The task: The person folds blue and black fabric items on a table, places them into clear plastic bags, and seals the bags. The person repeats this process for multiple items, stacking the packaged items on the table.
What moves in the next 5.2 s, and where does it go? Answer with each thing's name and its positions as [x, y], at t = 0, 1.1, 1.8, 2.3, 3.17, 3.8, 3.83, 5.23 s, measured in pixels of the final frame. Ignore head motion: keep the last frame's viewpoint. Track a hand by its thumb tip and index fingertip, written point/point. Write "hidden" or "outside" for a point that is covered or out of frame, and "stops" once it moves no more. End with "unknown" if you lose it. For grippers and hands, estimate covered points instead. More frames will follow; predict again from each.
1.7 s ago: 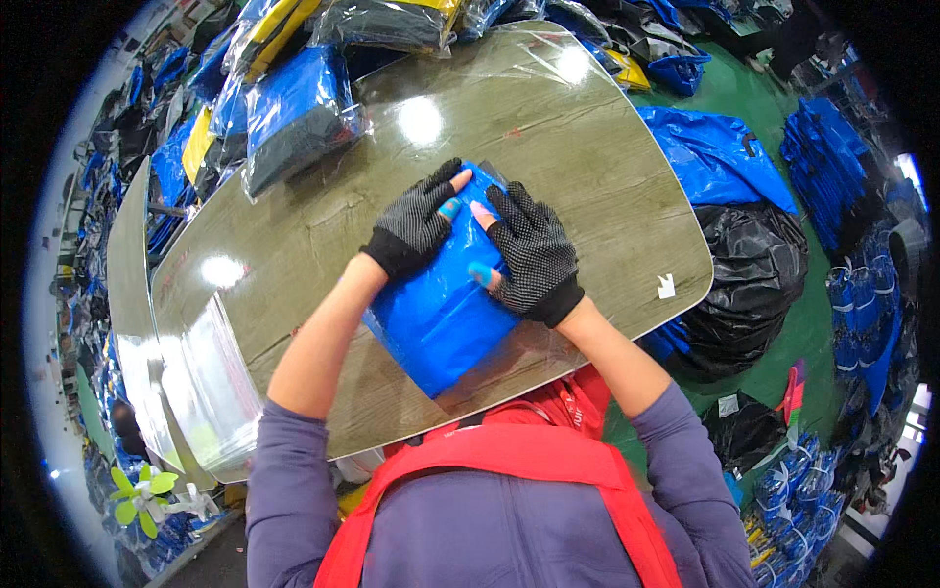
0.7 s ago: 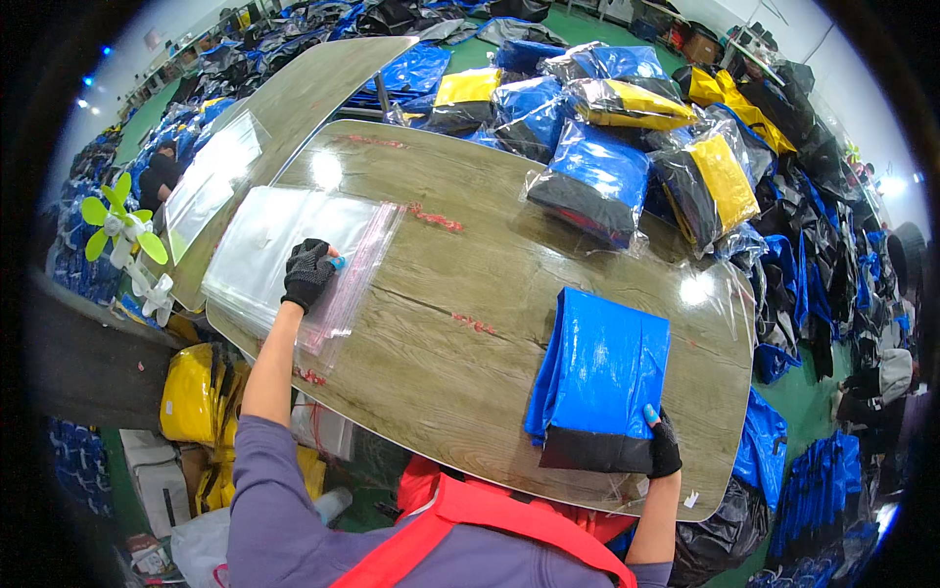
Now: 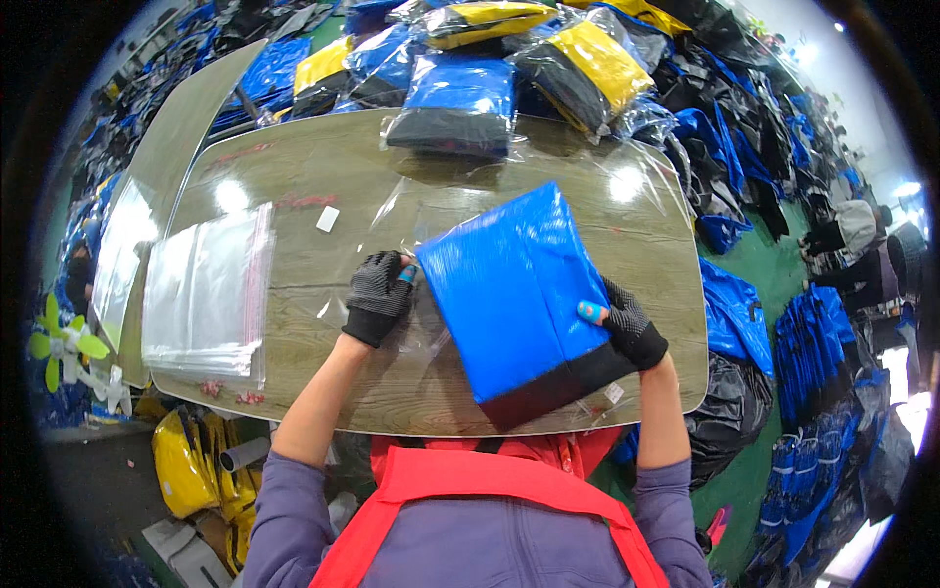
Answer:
folded blue and black tarp bag: [521, 306] [438, 371] [444, 372] [440, 377] [527, 377] [528, 382] [520, 377] [496, 369]
clear plastic packaging bag: [385, 257] [447, 235] [465, 229] [479, 247] [576, 283] [578, 306] [574, 300] [535, 346]
left hand: [413, 275]/[408, 270] [369, 294]/[356, 281] [372, 294]/[387, 299] [401, 315]/[397, 303] [471, 408]/[457, 342] [472, 405]/[470, 350] [471, 401]/[471, 349] [432, 389]/[433, 371]
right hand: [586, 309]/[575, 279] [504, 301]/[515, 305] [542, 325]/[538, 309] [553, 328]/[540, 332] [574, 407]/[575, 362] [552, 425]/[546, 381] [549, 429]/[543, 383] [555, 417]/[550, 373]

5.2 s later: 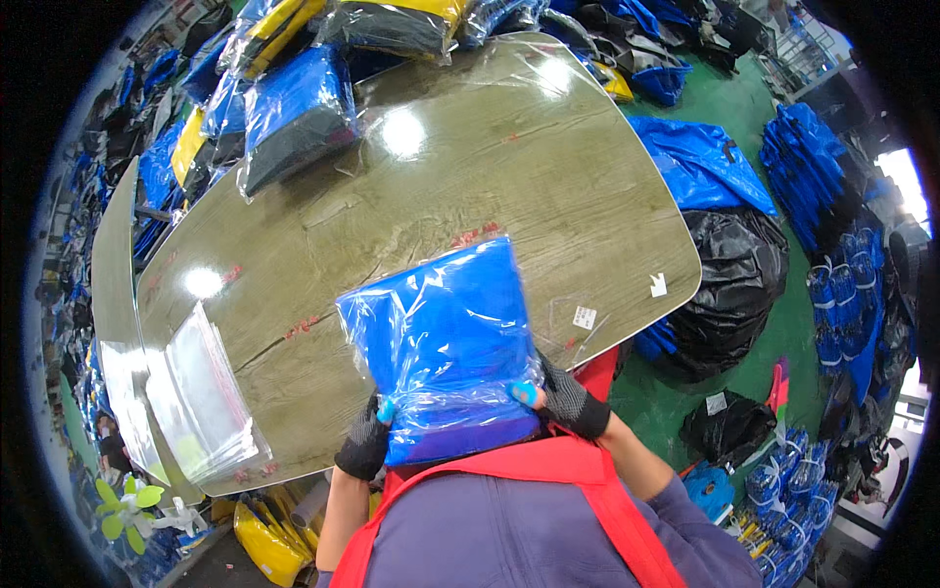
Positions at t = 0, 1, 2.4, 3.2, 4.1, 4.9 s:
folded blue and black tarp bag: [445, 350] [464, 364] [465, 354] [464, 351] [457, 335] [459, 324]
clear plastic packaging bag: [441, 331] [464, 364] [461, 335] [461, 332] [453, 316] [453, 309]
thin adhesive backing strip: hidden hidden hidden hidden [369, 196] [500, 143]
left hand: [393, 397]/[400, 371] [370, 287]/[373, 273] [383, 264]/[391, 260] [359, 240]/[366, 248] [369, 233]/[370, 210] [321, 215]/[345, 208]
right hand: [510, 385]/[504, 327] [517, 271]/[503, 230] [513, 206]/[511, 211] [494, 212]/[502, 209] [365, 219]/[367, 211] [475, 148]/[469, 156]

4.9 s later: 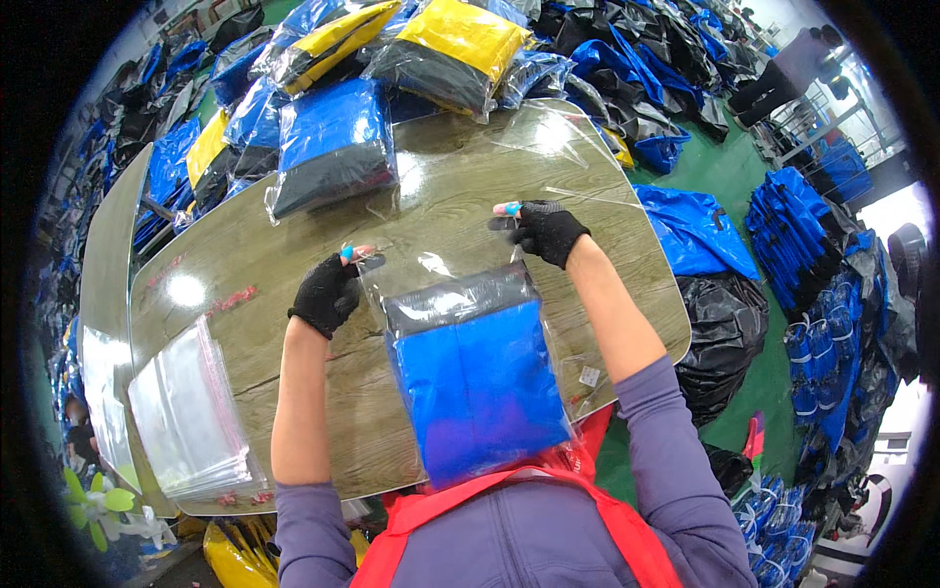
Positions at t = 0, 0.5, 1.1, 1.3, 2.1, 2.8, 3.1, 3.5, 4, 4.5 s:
folded blue and black tarp bag: [474, 375] [467, 372] [467, 368] [465, 366] [474, 359] [448, 381] outside outside hidden hidden
clear plastic packaging bag: [470, 360] [467, 357] [468, 356] [466, 354] [474, 356] [452, 377] outside outside hidden hidden
blue and black tarp bag with straps: [709, 279] [709, 279] [709, 279] [709, 279] [709, 279] [709, 279] [686, 290] [677, 284] [705, 252] [539, 232]
thin adhesive backing strip: [528, 209] [587, 197] [587, 197] [587, 197] [587, 197] [587, 197] [587, 197] [587, 197] [587, 197] hidden
left hand: [350, 252]/[372, 249] [387, 231]/[389, 235] [442, 261]/[435, 254] [414, 243]/[394, 220] [361, 291]/[376, 279] [350, 327]/[351, 313] [348, 178]/[356, 165] [515, 279]/[498, 235] [517, 279]/[507, 235] [404, 479]/[389, 450]
right hand: [504, 211]/[495, 216] [539, 219]/[524, 220] [530, 220]/[521, 220] [532, 214]/[519, 215] [539, 290]/[522, 277] [676, 354]/[676, 343] [628, 316]/[643, 306] [616, 297]/[618, 293] [708, 263]/[710, 261] [538, 436]/[515, 423]

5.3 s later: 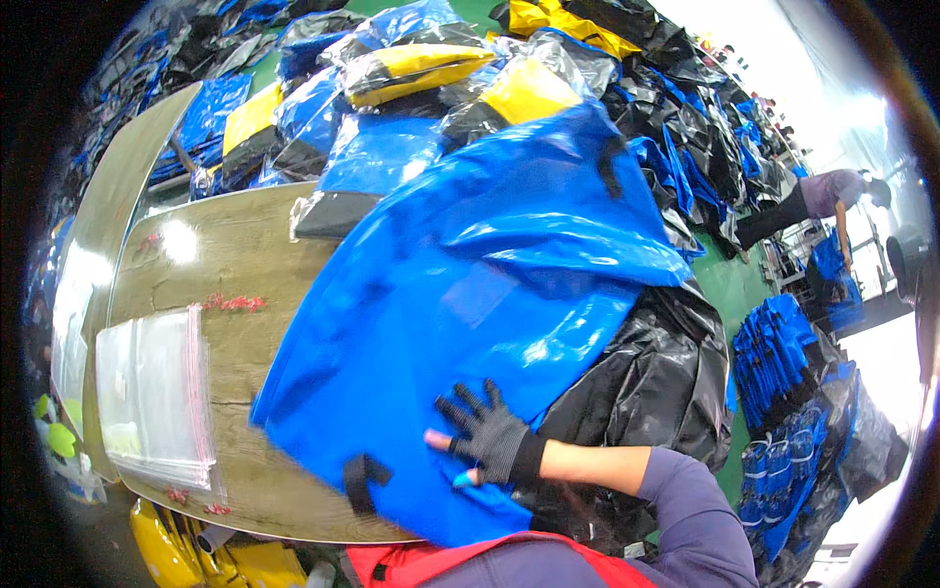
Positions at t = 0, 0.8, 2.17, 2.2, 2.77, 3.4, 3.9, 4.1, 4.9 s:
blue and black tarp bag with straps: [492, 331] [491, 394] [401, 415] [410, 432] [428, 387] [442, 456] [441, 433] [424, 404] [432, 418]
left hand: [301, 512]/[295, 498] [307, 311]/[309, 293] [143, 373]/[123, 351] [180, 401]/[160, 376] [536, 553]/[553, 538] [233, 546]/[229, 530] [491, 552]/[515, 523] [552, 571]/[562, 554] [195, 322]/[188, 323]
right hand: [464, 483]/[432, 437] [661, 397]/[666, 389] [688, 337]/[689, 326] [676, 329]/[677, 312] [553, 202]/[588, 170] [639, 416]/[629, 409] [600, 368]/[601, 327] [534, 331]/[567, 289] [610, 410]/[626, 376]

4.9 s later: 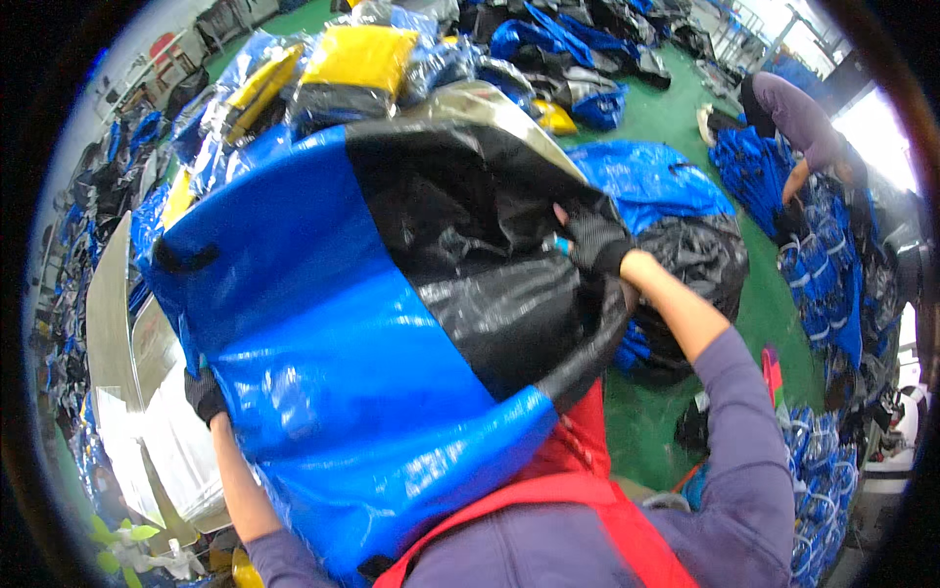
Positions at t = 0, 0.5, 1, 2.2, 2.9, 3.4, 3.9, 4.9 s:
blue and black tarp bag with straps: [389, 323] [412, 311] [443, 315] [474, 273] [396, 340] [398, 313] [378, 305] [385, 281]
left hand: [197, 357]/[196, 366] [475, 316]/[474, 272] [537, 338]/[548, 293] [548, 355]/[560, 326] [329, 558]/[329, 544] [485, 477]/[492, 413] [481, 331]/[470, 281] [344, 237]/[324, 202]
right hand: [559, 242]/[559, 205] [621, 227]/[628, 221] [659, 358]/[660, 387] [615, 297]/[615, 276] [548, 228]/[545, 171] [540, 237]/[524, 201] [468, 225]/[438, 189] [433, 133]/[434, 116]

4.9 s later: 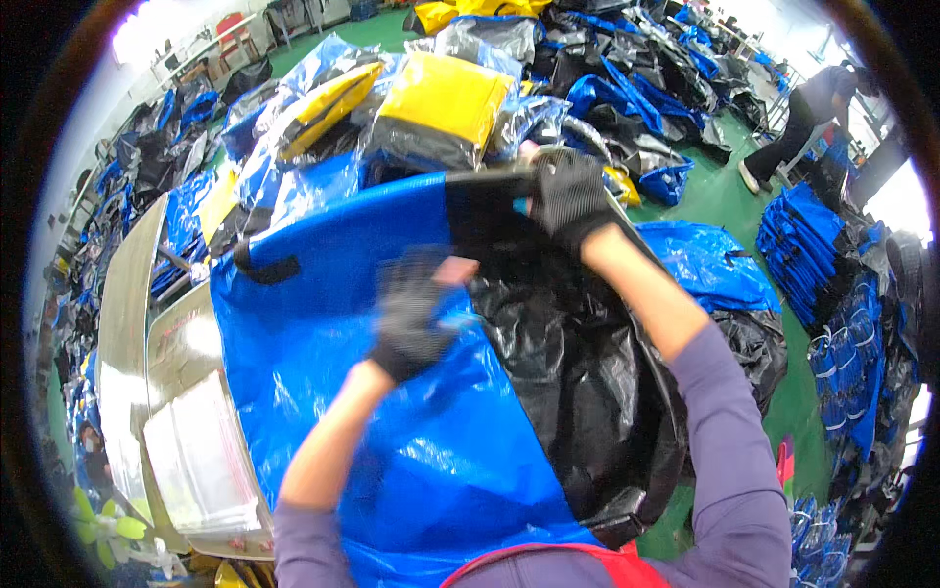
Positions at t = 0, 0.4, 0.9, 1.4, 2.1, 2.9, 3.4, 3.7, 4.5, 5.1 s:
blue and black tarp bag with straps: [448, 367] [480, 420] [485, 443] [481, 430] [531, 445] [451, 427] [469, 427] [478, 431] [504, 422] [500, 433]
left hand: [405, 304]/[389, 261] [337, 366]/[339, 343] [323, 406]/[290, 393] [313, 421]/[277, 383] [572, 375]/[572, 329] [310, 577]/[292, 543] [272, 516]/[274, 513] [285, 492]/[249, 470] [523, 443]/[554, 416] [376, 513]/[383, 489]
right hand: [527, 211]/[530, 190] [590, 363]/[567, 352] [570, 328]/[567, 278] [564, 371]/[550, 307] [672, 513]/[654, 485] [614, 338]/[627, 331] [613, 359]/[626, 340] [606, 368]/[612, 344] [628, 479]/[621, 460] [570, 328]/[588, 310]

